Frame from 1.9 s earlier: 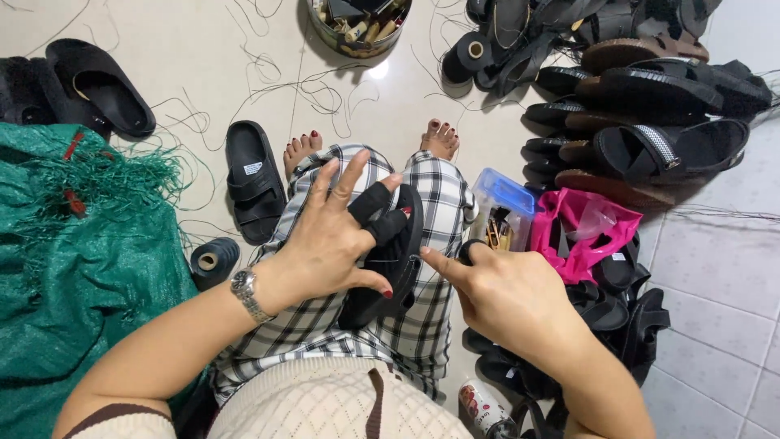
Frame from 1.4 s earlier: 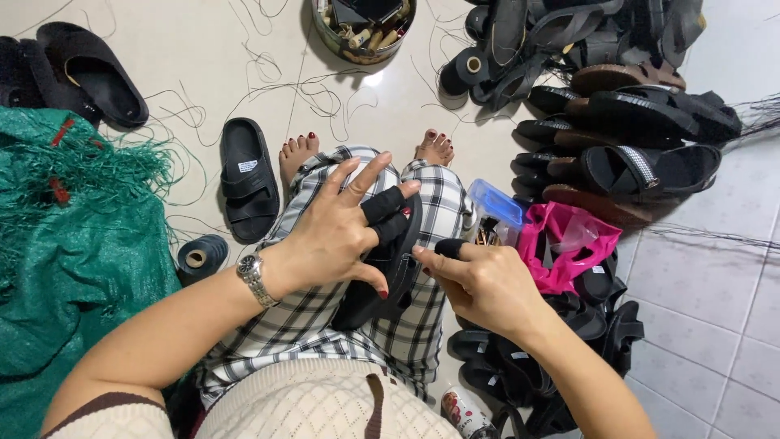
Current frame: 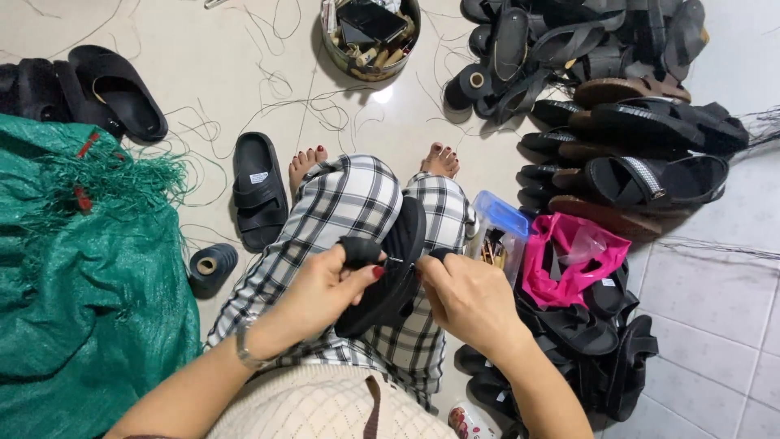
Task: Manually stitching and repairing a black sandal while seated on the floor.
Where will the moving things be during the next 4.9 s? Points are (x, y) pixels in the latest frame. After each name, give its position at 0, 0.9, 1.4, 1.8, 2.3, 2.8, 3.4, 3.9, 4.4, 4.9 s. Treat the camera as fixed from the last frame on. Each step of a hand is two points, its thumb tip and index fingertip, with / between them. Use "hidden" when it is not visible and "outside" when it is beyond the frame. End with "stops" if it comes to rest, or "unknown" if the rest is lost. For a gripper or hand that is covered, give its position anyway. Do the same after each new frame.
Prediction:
wooden-handled stitching awl: (420, 265) (420, 264) (419, 262) (420, 264) (480, 299) (468, 307) (613, 288) (490, 278) (493, 259) (474, 250)
black stitching thread: (388, 260) (391, 260) (390, 257) (390, 258) (394, 265) (416, 266) (399, 258) (413, 260) (430, 264) (416, 266)
left hand: (378, 269)/(381, 265) (389, 306)/(370, 300) (372, 309)/(372, 299) (391, 274)/(387, 267) (378, 292)/(370, 243) (375, 299)/(367, 264) (221, 204)/(199, 198) (337, 259)/(310, 271) (413, 303)/(418, 300) (370, 311)/(345, 324)
right hand: (428, 275)/(426, 268) (437, 280)/(419, 257) (432, 274)/(418, 259) (432, 273)/(422, 260) (473, 319)/(468, 271) (466, 314)/(449, 319) (606, 270)/(629, 238) (461, 269)/(453, 274) (472, 255)/(460, 265) (442, 247)/(441, 252)

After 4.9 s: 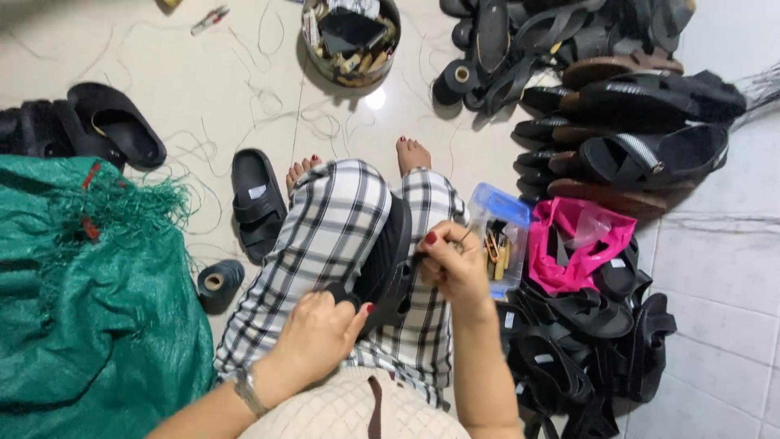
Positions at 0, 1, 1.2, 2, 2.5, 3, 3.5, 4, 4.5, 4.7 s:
wooden-handled stitching awl: (461, 240) (428, 274) (425, 271) (428, 269) (426, 266) (421, 257) (414, 263) (410, 263) (408, 270) (469, 308)
black stitching thread: (402, 262) (377, 256) (377, 256) (377, 256) (377, 256) (377, 256) (375, 258) (375, 262) (383, 265) (403, 270)
left hand: (365, 311)/(342, 326) (385, 294)/(362, 254) (381, 293)/(363, 247) (389, 289)/(361, 251) (388, 292)/(365, 251) (383, 283)/(353, 248) (369, 269)/(344, 278) (352, 294)/(366, 276) (386, 295)/(359, 293) (380, 297)/(374, 251)
right hand: (428, 240)/(428, 245) (446, 300)/(415, 258) (440, 298)/(411, 259) (448, 291)/(417, 252) (444, 285)/(414, 252) (425, 279)/(410, 252) (435, 276)/(394, 241) (420, 271)/(409, 253) (438, 298)/(407, 263) (477, 333)/(453, 291)

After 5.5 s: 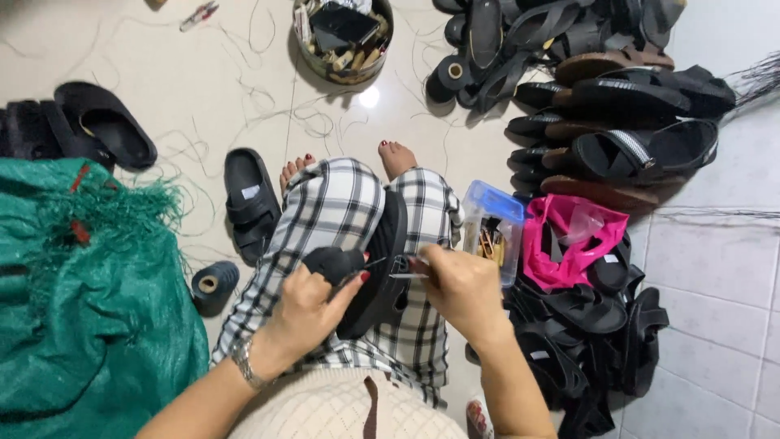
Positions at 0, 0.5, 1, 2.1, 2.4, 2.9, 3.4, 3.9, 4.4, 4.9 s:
wooden-handled stitching awl: (420, 276) (410, 273) (450, 279) (428, 276) (475, 259) (438, 255) (436, 271) hidden hidden hidden
red thread snips: hidden hidden hidden hidden (423, 248) (423, 248) (411, 245) (461, 240) (430, 270) (392, 263)
left hand: (363, 281)/(335, 302) (362, 277)/(348, 287) (327, 284)/(330, 271) (333, 325)/(315, 349) (208, 252)/(187, 222) (313, 199)/(299, 162) (314, 190)/(296, 152) (418, 292)/(398, 247) (443, 346)/(432, 338) (439, 344)/(424, 342)
right hand: (426, 269)/(421, 255) (418, 253)/(411, 239) (433, 282)/(430, 250) (407, 273)/(407, 275) (465, 260)/(467, 240) (435, 248)/(434, 243) (410, 253)/(412, 251) (455, 248)/(459, 236) (423, 281)/(425, 253) (398, 269)/(392, 253)

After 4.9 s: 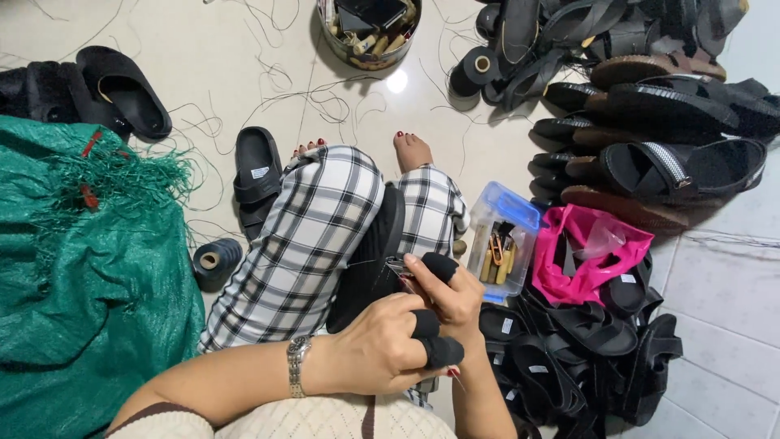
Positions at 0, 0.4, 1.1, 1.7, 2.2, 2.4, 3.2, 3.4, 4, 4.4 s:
black slide sandal: (374, 256) (374, 256) (374, 256) (374, 256) (374, 256) (374, 256) (401, 267) (405, 270) (408, 250) (411, 205)
red thread snips: (405, 273) (403, 273) (416, 272) (418, 270) (418, 270) (418, 268) hidden hidden (437, 213) (436, 359)
black stitching thread: (396, 276) (401, 278) (408, 280) (413, 280) (415, 282) (416, 281) (403, 261) hidden hidden hidden
left hand: (447, 366)/(430, 360) (440, 367)/(421, 363) (442, 373)/(426, 370) (444, 377)/(420, 374) (448, 383)/(427, 378) (449, 381)/(422, 378) (386, 276)/(357, 287) (396, 277)/(395, 275) (388, 307)/(391, 295) (392, 283)/(395, 255)
right hand: (409, 276)/(405, 259) (418, 274)/(405, 252) (424, 276)/(424, 252) (422, 277)/(420, 253) (425, 279)/(420, 254) (426, 276)/(419, 252) (435, 256)/(438, 262) (444, 249)/(445, 262) (427, 222)/(447, 214) (430, 357)/(409, 329)

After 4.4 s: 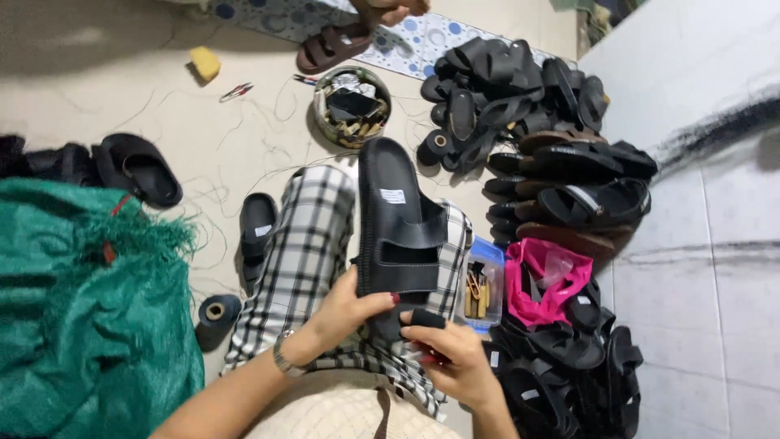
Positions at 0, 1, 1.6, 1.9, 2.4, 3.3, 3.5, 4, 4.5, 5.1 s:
black slide sandal: (397, 232) (373, 224) (384, 231) (383, 226) (385, 231) (402, 238) stops
wooden-handled stitching awl: hidden (446, 309) (446, 309) (445, 304) (445, 290) (433, 288) (428, 293) (420, 307) (407, 299) (451, 289)
red thread snips: (431, 354) (376, 269) (409, 308) (413, 287) (413, 287) hidden hidden hidden hidden hidden
left hand: (386, 300)/(386, 280) (358, 311)/(343, 309) (371, 319)/(362, 280) (372, 318)/(359, 265) (364, 317)/(355, 280) (383, 352)/(382, 283) (384, 351)/(377, 296) (388, 337)/(368, 312) (397, 331)/(365, 309) (373, 346)/(375, 272)
right hand: (426, 361)/(406, 333) (370, 269)/(379, 230) (407, 314)/(409, 309) (419, 323)/(421, 303) (427, 308)/(427, 297) (431, 335)/(406, 316) (432, 343)/(409, 315) (433, 344)/(402, 314) (413, 334)/(390, 309) (391, 340)/(389, 320)

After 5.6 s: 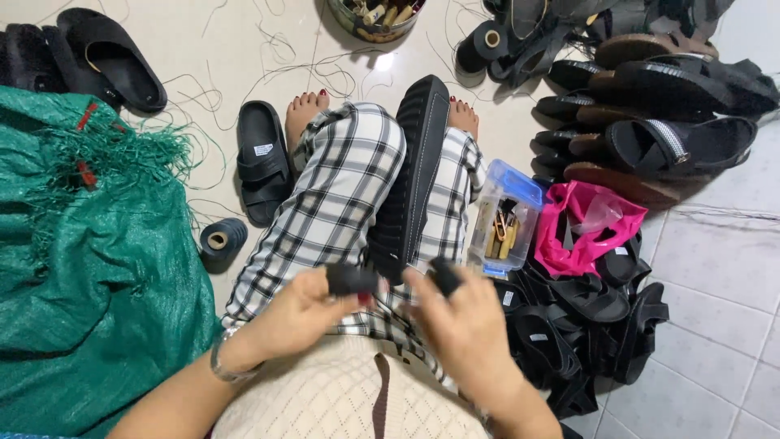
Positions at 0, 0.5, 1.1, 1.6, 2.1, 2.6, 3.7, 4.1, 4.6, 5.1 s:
black slide sandal: (411, 177) (411, 177) (410, 174) (458, 172) (458, 172) (423, 172) (419, 170) (411, 180) stops
wooden-handled stitching awl: (433, 290) (439, 286) (515, 321) (642, 364) (650, 304) (441, 272) (425, 265) (432, 269) (420, 262) (416, 262)
black stitching thread: (392, 288) (392, 275) (437, 291) (496, 288) (462, 269) (386, 257) (386, 257) (401, 264) (331, 253) (337, 275)
left hand: (361, 304)/(381, 288) (367, 291)/(369, 290) (400, 274)/(366, 271) (322, 245)/(315, 240) (261, 214)/(248, 207) (389, 292)/(397, 206) (396, 286)/(390, 222) (368, 285)/(394, 268) (53, 231)/(28, 233) (29, 238)/(20, 242)
right hand: (405, 302)/(410, 269) (456, 308)/(429, 267) (536, 325)/(535, 322) (722, 369)/(726, 368) (627, 297)/(686, 292) (446, 283)/(420, 254) (427, 269)/(408, 257) (433, 275)/(429, 264) (422, 271)/(418, 253) (420, 276)/(412, 254)

